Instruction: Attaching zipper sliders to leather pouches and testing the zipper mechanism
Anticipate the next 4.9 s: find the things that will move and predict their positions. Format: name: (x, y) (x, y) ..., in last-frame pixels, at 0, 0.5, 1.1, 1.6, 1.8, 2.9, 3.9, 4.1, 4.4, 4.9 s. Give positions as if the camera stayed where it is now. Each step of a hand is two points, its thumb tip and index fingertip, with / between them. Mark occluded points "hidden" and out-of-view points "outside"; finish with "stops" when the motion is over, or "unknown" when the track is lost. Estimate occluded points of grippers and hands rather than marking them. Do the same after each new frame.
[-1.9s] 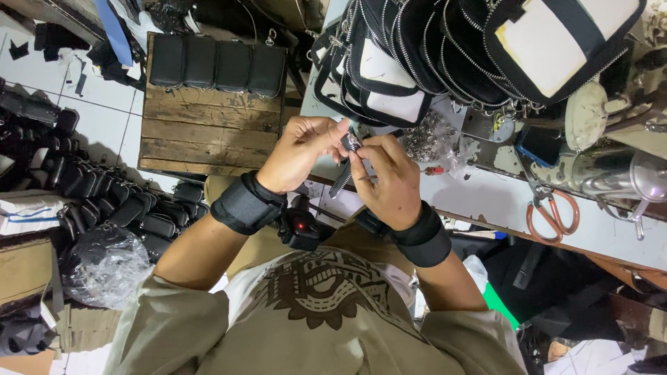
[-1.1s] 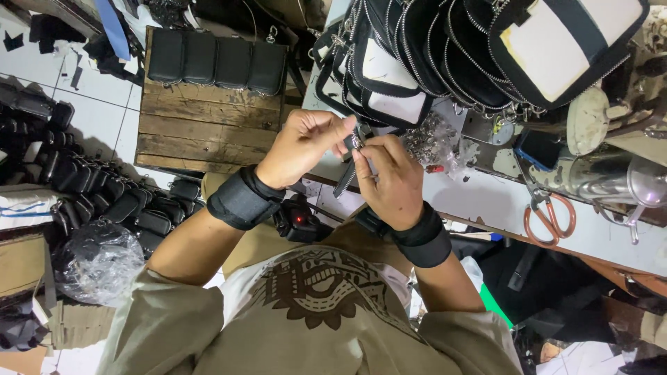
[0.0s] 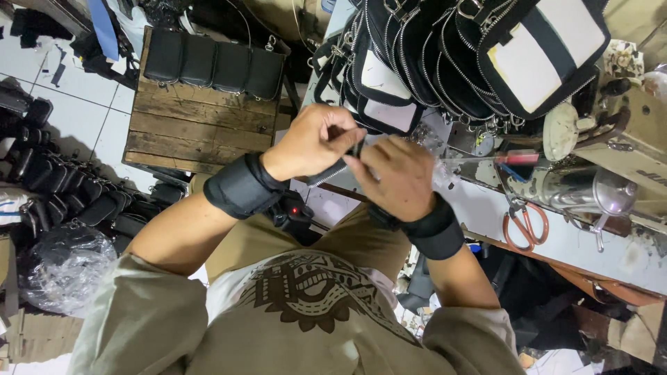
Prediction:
black leather zip pouch: (329, 172) (341, 163) (335, 142) (342, 154) (345, 152) (338, 146) (349, 133) (348, 133) (329, 115) (334, 125)
red-handled thin screwdriver: (474, 159) (472, 182) (452, 186) (456, 183) (451, 182) (456, 192) (463, 184) (463, 182) (438, 184) (446, 174)
left hand: (361, 132)/(359, 144) (365, 118)/(360, 132) (338, 80)/(340, 93) (359, 120)/(355, 128) (351, 106)/(357, 120) (355, 133)/(355, 101) (359, 165)/(355, 86) (356, 164)/(351, 85) (346, 134)/(326, 59) (349, 141)/(333, 71)
right hand: (351, 158)/(367, 162) (357, 157)/(371, 161) (339, 164)/(356, 169) (339, 172)/(358, 173) (340, 173)/(362, 171) (332, 184)/(353, 185) (345, 179)/(364, 179) (342, 181)/(361, 176) (331, 191)/(358, 172) (356, 164)/(354, 145)

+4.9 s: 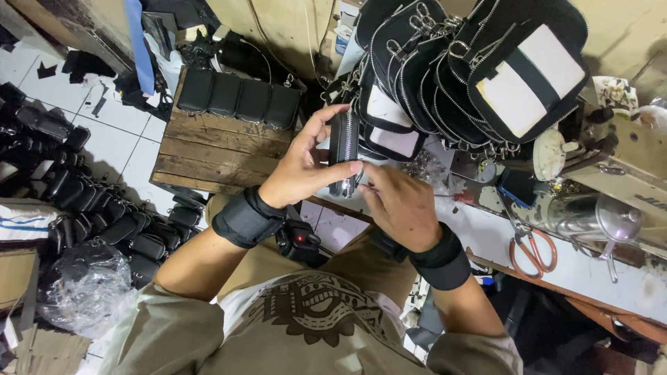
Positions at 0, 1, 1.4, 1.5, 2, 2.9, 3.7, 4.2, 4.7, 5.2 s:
black leather zip pouch: (344, 148) (344, 143) (333, 127) (329, 125) (335, 129) (344, 139) (344, 149) (343, 129) (344, 140) (343, 152)
red-handled thin screwdriver: (448, 196) (460, 202) (456, 209) (433, 203) (414, 200) (461, 207) (460, 213) (480, 224) (480, 222) (485, 225)
left hand: (358, 163)/(345, 101) (359, 155)/(347, 107) (347, 132)/(333, 101) (344, 125)/(328, 100) (352, 132)/(326, 101) (363, 151)/(341, 100) (361, 130)/(347, 113) (352, 130)/(342, 93) (357, 149)/(347, 101) (354, 173)/(344, 111)
right hand: (363, 184)/(362, 167) (364, 181)/(372, 171) (362, 186)/(370, 187) (337, 196)/(348, 186) (342, 181)/(352, 188) (367, 177)/(370, 172) (343, 200)/(361, 200) (377, 188)/(388, 188) (390, 185)/(396, 193) (400, 181)/(408, 190)

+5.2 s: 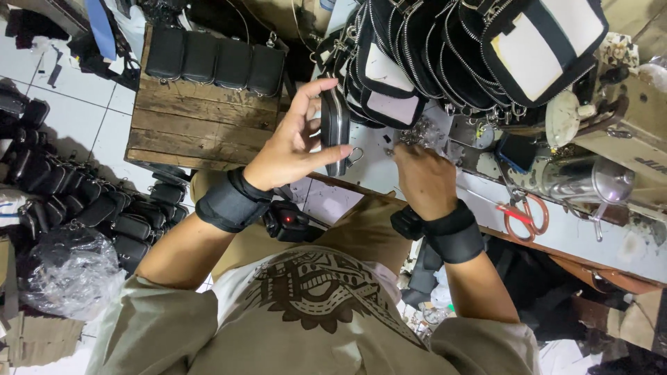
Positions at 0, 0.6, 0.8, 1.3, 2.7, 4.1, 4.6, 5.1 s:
black leather zip pouch: (335, 129) (344, 146) (344, 149) (353, 148) (330, 165) (329, 163) (318, 160) (323, 169)
orange-handled scissors: (517, 198) (517, 198) (517, 198) (517, 198) (417, 207) (375, 191) (399, 187) (393, 170)
red-handled thin screwdriver: (483, 199) (457, 179) (456, 178) (448, 180) stops
left hand: (347, 152)/(334, 82) (349, 185)/(348, 119) (343, 189)/(348, 135) (359, 157)/(358, 144) (353, 153)/(357, 154) (345, 159)/(350, 158) (334, 141)/(336, 145) (342, 134)/(346, 140)
right hand: (394, 156)/(402, 166) (403, 174)/(400, 176) (397, 170)/(401, 174) (355, 182)/(361, 177) (415, 220)/(409, 222) (372, 209)/(368, 199) (392, 195)/(388, 192) (368, 180)/(373, 178)

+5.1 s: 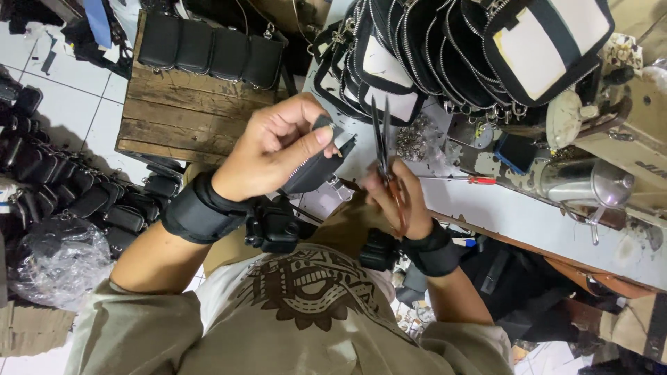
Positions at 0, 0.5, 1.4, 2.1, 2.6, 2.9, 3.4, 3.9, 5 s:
black leather zip pouch: (313, 167) (338, 165) (322, 187) (318, 185) (312, 190) (296, 198) (291, 202) (292, 203) (302, 190)
orange-handled scissors: (386, 169) (375, 140) (385, 130) (382, 130) (387, 133) (371, 160) (368, 183) (368, 182) (445, 186)
left hand: (333, 131)/(337, 137) (362, 220)/(372, 223) (342, 142)/(346, 134) (342, 138)/(349, 128) (340, 138)/(351, 135) (332, 141)/(340, 141) (334, 147)/(342, 149) (336, 150)/(344, 152) (330, 139)/(341, 136)
right hand: (361, 177)/(366, 175) (344, 156)/(355, 140) (351, 146)/(363, 129) (356, 146)/(365, 127) (353, 149)/(362, 130) (363, 178)/(360, 164) (363, 196)/(356, 182) (364, 195)/(354, 187) (436, 205)/(449, 187)

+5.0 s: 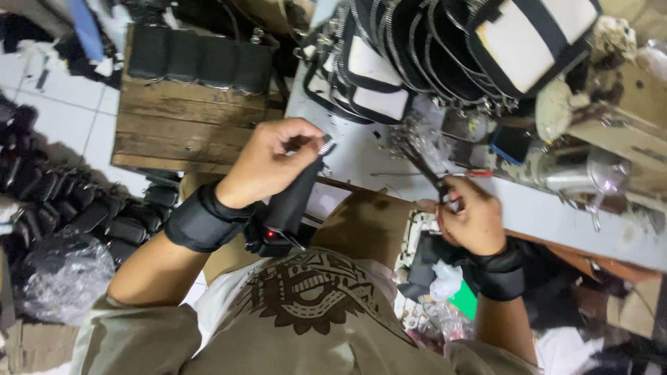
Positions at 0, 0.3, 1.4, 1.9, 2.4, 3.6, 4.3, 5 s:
black leather zip pouch: (293, 196) (301, 182) (319, 166) (320, 170) (319, 181) (325, 172) (326, 169) (335, 174)
orange-handled scissors: (438, 184) (493, 189) (500, 190) stops
left hand: (318, 144)/(329, 140) (318, 133)/(324, 134) (316, 125)/(320, 124) (328, 145)/(331, 139) (334, 152)/(334, 159) (320, 131)/(321, 149) (335, 137)/(341, 136) (345, 150)/(350, 143)
right hand: (430, 203)/(442, 185) (493, 209)/(497, 187) (336, 154)/(337, 137) (332, 144)/(331, 138) (341, 157)/(342, 158) (402, 145)/(401, 139) (387, 154)/(383, 150) (361, 140)/(356, 126)

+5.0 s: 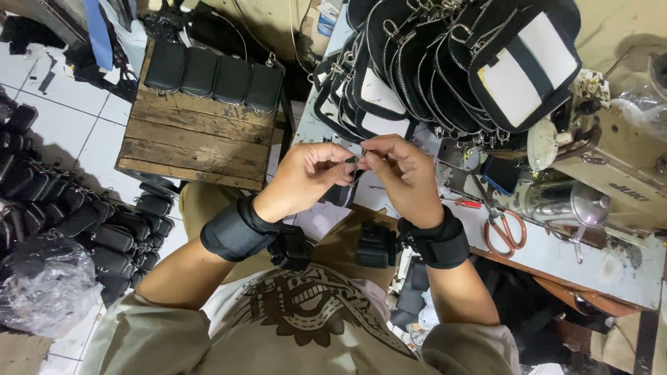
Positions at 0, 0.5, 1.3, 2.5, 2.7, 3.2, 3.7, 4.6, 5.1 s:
black leather zip pouch: (342, 190) (342, 192) (341, 190) (337, 206) (335, 207) (336, 208) (337, 209) (352, 183) (350, 180)
small metal zipper slider: (359, 159) (357, 159) (355, 159) (344, 180) (342, 181) (341, 185) (341, 184) (342, 166) (344, 169)
left hand: (352, 167)/(357, 161) (352, 171)/(356, 162) (354, 163)/(360, 162) (341, 182)/(340, 187) (338, 183)/(337, 190) (337, 186)/(335, 192) (337, 185)/(336, 190) (342, 155)/(343, 164) (341, 160)/(341, 173)
right hand: (368, 158)/(363, 146) (361, 156)/(358, 147) (360, 159)/(357, 152) (345, 195)/(358, 198) (347, 195)/(359, 200) (346, 198)/(357, 202) (342, 196)/(350, 202) (342, 179)/(353, 169) (347, 175)/(351, 167)

